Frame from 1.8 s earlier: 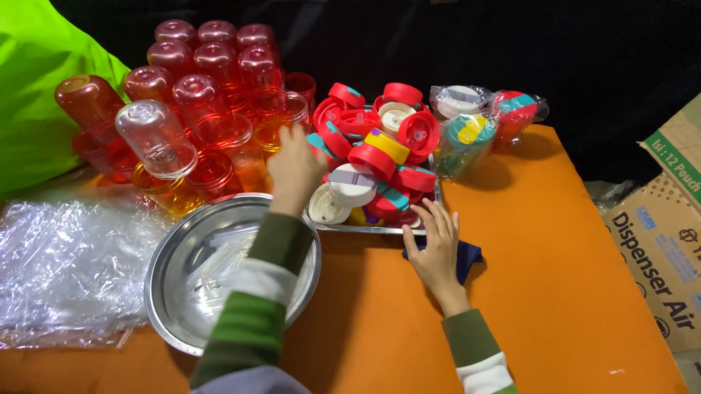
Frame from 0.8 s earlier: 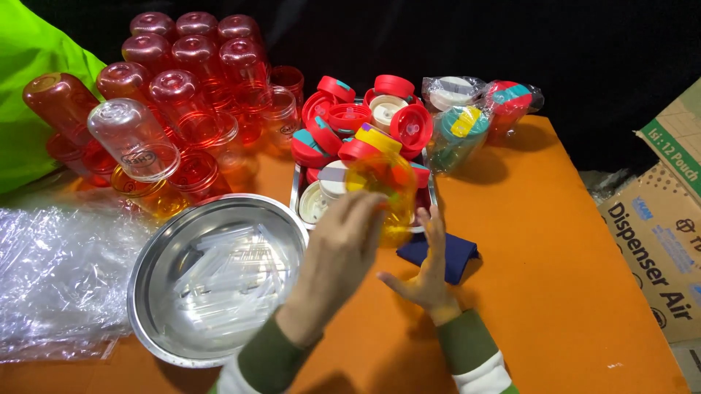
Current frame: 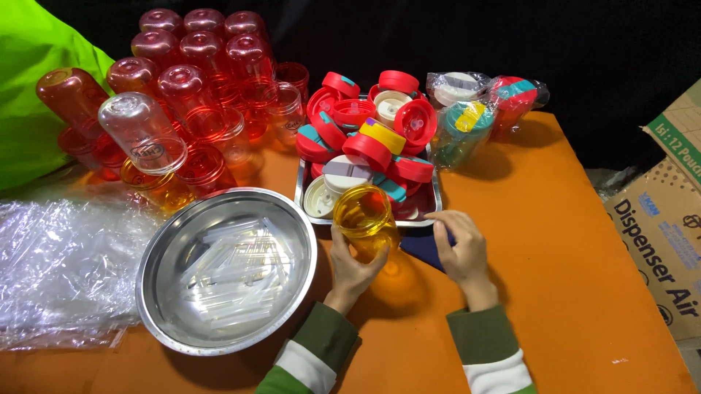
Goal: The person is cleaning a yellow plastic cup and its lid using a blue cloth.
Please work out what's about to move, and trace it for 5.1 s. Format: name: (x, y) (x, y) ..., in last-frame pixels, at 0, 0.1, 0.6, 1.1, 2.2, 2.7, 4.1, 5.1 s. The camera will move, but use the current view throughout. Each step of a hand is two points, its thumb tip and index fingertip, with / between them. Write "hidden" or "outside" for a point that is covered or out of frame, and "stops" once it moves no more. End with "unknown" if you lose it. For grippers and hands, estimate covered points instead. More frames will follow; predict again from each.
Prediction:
yellow transparent plastic cup: (367, 224) (370, 225) (380, 222) (373, 212) (389, 230) (396, 241) (395, 243) (391, 225)
dark blue cloth: (427, 247) (427, 247) (452, 232) (374, 243) (376, 252) (405, 232) (410, 276) (374, 286)
left hand: (387, 249)/(345, 212) (391, 249)/(346, 208) (401, 247)/(355, 201) (364, 227)/(352, 198) (382, 230)/(379, 210) (395, 245)/(380, 209) (398, 244)/(384, 210) (374, 224)/(383, 213)
right hand: (437, 222)/(424, 218) (436, 227)/(443, 209) (458, 224)/(464, 215) (369, 271)/(368, 234) (387, 266)/(412, 211) (419, 242)/(426, 200) (416, 233)/(404, 210) (380, 259)/(388, 223)

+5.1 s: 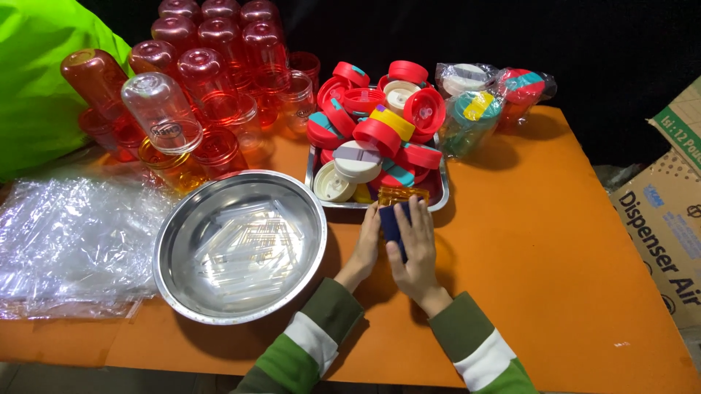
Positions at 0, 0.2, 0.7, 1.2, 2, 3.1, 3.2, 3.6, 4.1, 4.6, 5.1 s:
yellow transparent plastic cup: (399, 208) (402, 223) (393, 218) (388, 208) (389, 225) (386, 213) (382, 207) (397, 224) (404, 228) (399, 225) (384, 213)
dark blue cloth: (393, 228) (431, 210) (406, 220) (397, 225) (407, 221) (396, 229) (390, 229) (427, 215) (430, 200) (424, 211) (399, 218)
left hand: (382, 208)/(390, 199) (378, 204)/(395, 199) (380, 199)/(389, 191) (383, 209)/(388, 191) (381, 214)/(384, 194) (387, 211)/(368, 189) (375, 212)/(369, 194) (410, 230)/(387, 194) (390, 210)/(392, 187) (383, 213)/(391, 194) (376, 207)/(368, 185)
right hand: (388, 241)/(397, 206) (431, 217)/(432, 197) (406, 230)/(415, 198) (386, 239)/(409, 200) (403, 230)/(412, 198) (380, 258)/(400, 206) (376, 253)/(390, 209) (404, 235)/(423, 197) (426, 221)/(424, 194) (418, 232)/(430, 193) (388, 249)/(402, 205)

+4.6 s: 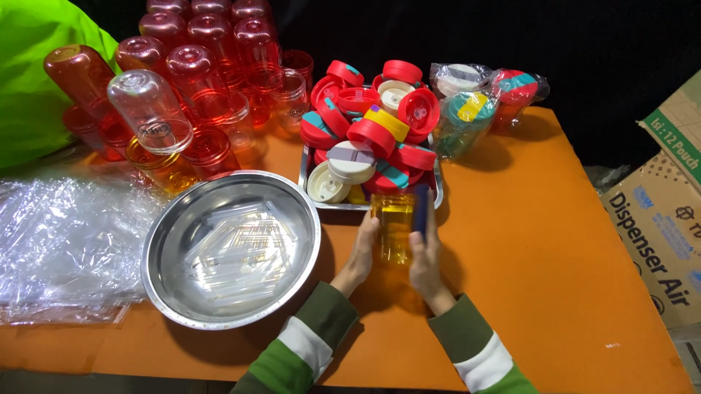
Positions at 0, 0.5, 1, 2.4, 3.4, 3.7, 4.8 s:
yellow transparent plastic cup: (394, 227) (379, 214) (376, 213) (373, 210) (402, 228) (383, 207) (405, 228)
dark blue cloth: (419, 212) (394, 220) (394, 221) (393, 219) (429, 195) (411, 213) (421, 193)
left hand: (378, 214)/(386, 194) (371, 208)/(363, 186) (376, 211)/(358, 179) (383, 212)/(344, 174) (411, 244)/(394, 199) (364, 200)/(352, 178) (390, 230)/(392, 208)
right hand: (413, 233)/(426, 194) (384, 251)/(397, 206) (381, 266)/(398, 207) (378, 258)/(401, 206) (432, 220)/(414, 199) (394, 242)/(414, 208) (427, 219)/(422, 196)

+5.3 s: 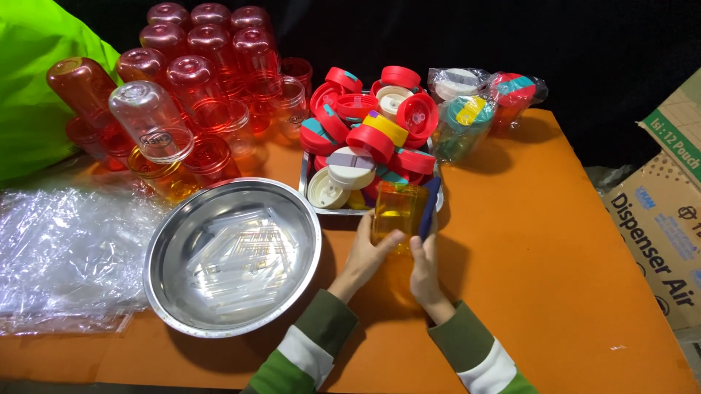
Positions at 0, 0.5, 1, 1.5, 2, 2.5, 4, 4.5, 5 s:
yellow transparent plastic cup: (399, 219) (395, 220) (403, 223) (406, 224) (381, 227) (389, 219) (400, 229) (398, 227) (406, 229)
dark blue cloth: (429, 207) (420, 213) (432, 214) (435, 205) (410, 216) (415, 247) (428, 212) (421, 205) (421, 195)
left hand: (413, 234)/(385, 204) (406, 234)/(397, 205) (388, 229)/(381, 196) (373, 212)/(390, 206) (398, 226)/(385, 209) (403, 235)/(372, 205) (415, 252)/(393, 214) (392, 223)/(385, 200) (417, 252)/(390, 192)
right hand: (412, 232)/(427, 202) (415, 251)/(424, 206) (385, 251)/(427, 205) (398, 237)/(420, 198) (409, 237)/(410, 207) (428, 212)/(407, 210) (440, 227)/(425, 209) (427, 227)/(422, 202) (443, 239)/(448, 216)

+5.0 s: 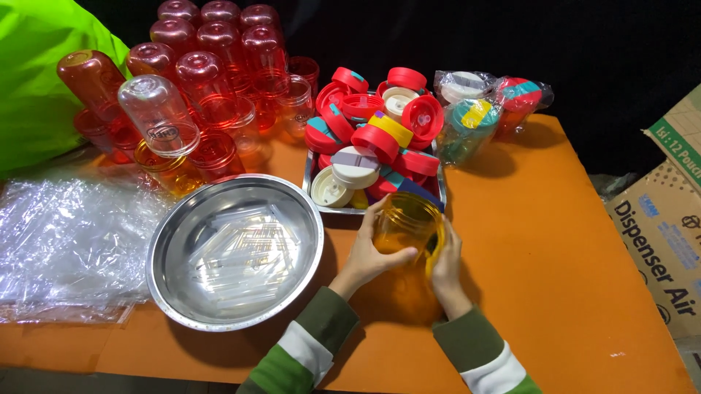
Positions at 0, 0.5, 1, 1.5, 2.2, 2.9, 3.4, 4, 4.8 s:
yellow transparent plastic cup: (407, 230) (401, 222) (404, 228) (409, 232) (412, 229) (426, 242) (398, 226) (425, 238) (414, 234)
dark blue cloth: (424, 197) (416, 205) (426, 220) (404, 239) (408, 236) (424, 241) (397, 232) (424, 237) (415, 235)
left hand: (419, 254)/(393, 193) (414, 255)/(386, 192) (412, 260)/(393, 199) (411, 260)/(395, 201) (415, 253)/(398, 204) (418, 266)/(406, 211) (378, 220)/(369, 199) (413, 262)/(403, 209) (403, 243)/(385, 201)
right hand: (445, 242)/(450, 219) (427, 233)/(434, 196) (427, 231)/(455, 193) (401, 248)/(440, 184) (417, 238)/(448, 182) (472, 215)/(447, 195) (413, 247)/(440, 196) (451, 225)/(461, 191) (418, 245)/(424, 200)

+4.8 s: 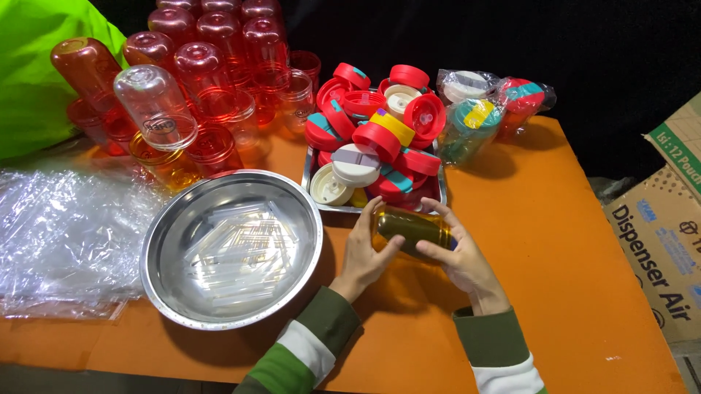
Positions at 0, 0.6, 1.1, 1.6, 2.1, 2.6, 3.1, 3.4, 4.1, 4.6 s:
yellow transparent plastic cup: (413, 233) (420, 237) (426, 238) (425, 238) (415, 230) (406, 234) (387, 224) (405, 236) (404, 225) (408, 237)
dark blue cloth: (414, 234) (420, 238) (427, 239) (425, 236) (415, 230) (403, 236) (384, 226) (405, 238) (402, 227) (408, 239)
left hand: (402, 242)/(384, 199) (407, 252)/(388, 199) (414, 272)/(418, 217) (421, 264)/(413, 215) (395, 237)/(382, 200) (403, 227)/(388, 197) (370, 209)/(367, 194) (405, 247)/(384, 205) (384, 219)/(376, 195) (399, 237)/(378, 196)
right hand: (417, 244)/(424, 199) (439, 227)/(440, 194) (442, 227)/(443, 193) (454, 218)/(441, 198) (432, 246)/(442, 192) (415, 247)/(425, 192) (404, 260)/(420, 204) (432, 231)/(437, 191) (414, 253)/(438, 187) (422, 239)/(432, 191)

